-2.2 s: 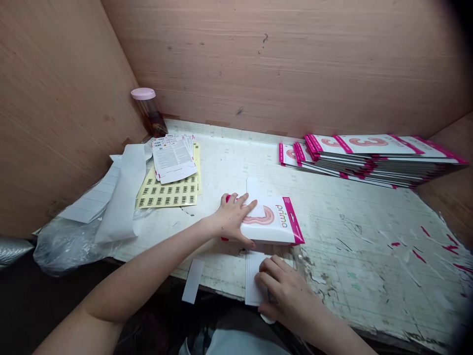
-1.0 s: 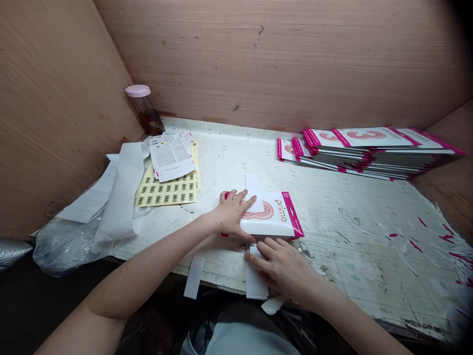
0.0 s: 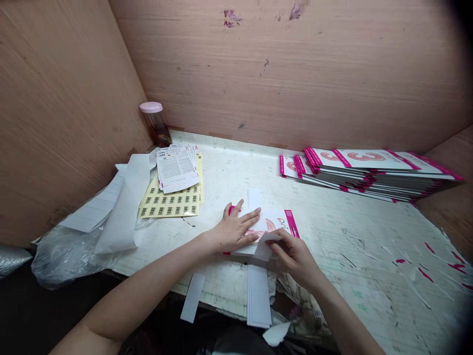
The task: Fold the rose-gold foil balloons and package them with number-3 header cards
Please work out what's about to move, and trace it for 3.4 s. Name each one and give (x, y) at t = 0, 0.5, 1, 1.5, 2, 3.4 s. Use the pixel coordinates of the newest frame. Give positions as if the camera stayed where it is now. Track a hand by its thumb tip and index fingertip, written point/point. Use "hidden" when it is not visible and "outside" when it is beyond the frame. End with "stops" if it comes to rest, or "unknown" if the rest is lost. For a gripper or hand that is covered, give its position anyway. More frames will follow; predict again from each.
white paper band: (265, 245) (258, 229) (257, 228) (256, 224) (255, 224) (258, 235)
white barcode label: (193, 297) (193, 297) (193, 297) (193, 297) (184, 317) (258, 216)
left hand: (260, 237)/(263, 217) (256, 229)/(263, 215) (264, 239)/(262, 210) (261, 231)/(259, 209) (261, 232)/(258, 209) (260, 230)/(258, 204)
right hand: (269, 239)/(265, 242) (259, 228)/(263, 234) (257, 224)/(262, 230) (245, 251)/(246, 254) (206, 316)/(195, 318) (255, 222)/(264, 216)

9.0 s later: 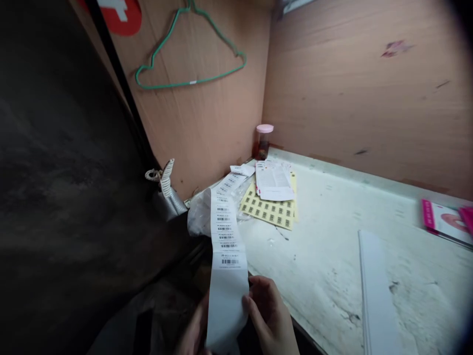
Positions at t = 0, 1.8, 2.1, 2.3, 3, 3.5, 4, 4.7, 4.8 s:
long strip of barcode labels: (227, 247) hidden (217, 229) (214, 234) (213, 235) (217, 231) (213, 230) (212, 232) (211, 233)
white barcode label: hidden (192, 293) (191, 296) (186, 291) (184, 271) (194, 279) (185, 282) hidden hidden
white barcode label: hidden hidden hidden hidden hidden (174, 330) (173, 322) (172, 311) (173, 312)
right hand: (247, 293)/(249, 280) (199, 290)/(202, 296) (208, 285)/(224, 257) (230, 270)/(239, 268) (231, 294)/(226, 299) (199, 318)/(202, 324) (226, 273)/(234, 263) (229, 272)/(226, 269) (231, 272)/(227, 273)

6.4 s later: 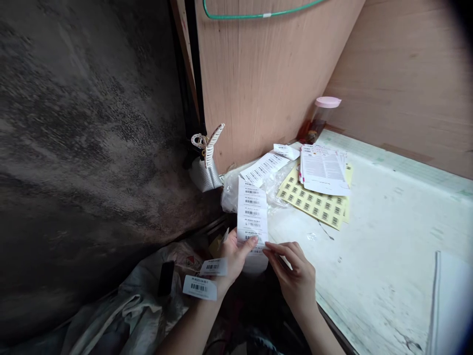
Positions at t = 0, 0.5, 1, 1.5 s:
white barcode label: (200, 287) (202, 292) (211, 284) (205, 281)
white barcode label: (214, 267) (217, 271) (223, 263) (217, 260)
white barcode label: (253, 250) (264, 285) (216, 329) (193, 308)
left hand: (257, 235)/(255, 227) (257, 238)/(254, 231) (258, 231)/(249, 219) (255, 230)/(251, 221)
right hand: (268, 252)/(266, 245) (293, 299)/(288, 300) (239, 312)/(243, 315) (270, 252)/(276, 245)

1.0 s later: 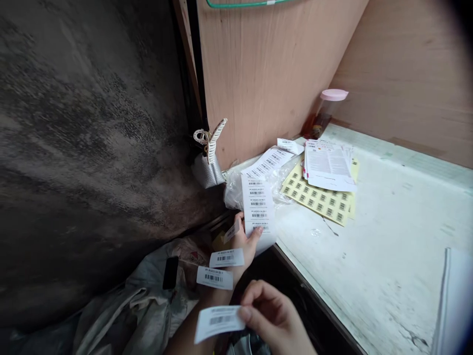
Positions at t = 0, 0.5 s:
white barcode label: (220, 321) (197, 301)
right hand: (242, 305)/(247, 309) (273, 248)/(279, 241)

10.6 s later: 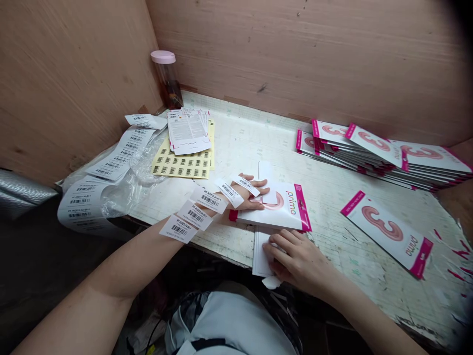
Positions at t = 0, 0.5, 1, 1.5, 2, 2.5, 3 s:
white barcode label: hidden hidden (210, 198) (209, 201) (208, 210) stops
white barcode label: hidden hidden (230, 192) (229, 195) (227, 203) stops
white paper band: (262, 252) (264, 253) (264, 253) (270, 218) (272, 203) (277, 214) (274, 212)
right hand: (274, 256)/(267, 251) (269, 243)/(257, 237) (260, 262)/(267, 247) (277, 215)/(273, 220) (273, 203)/(275, 209) (282, 211)/(282, 216) (290, 214)/(281, 216)

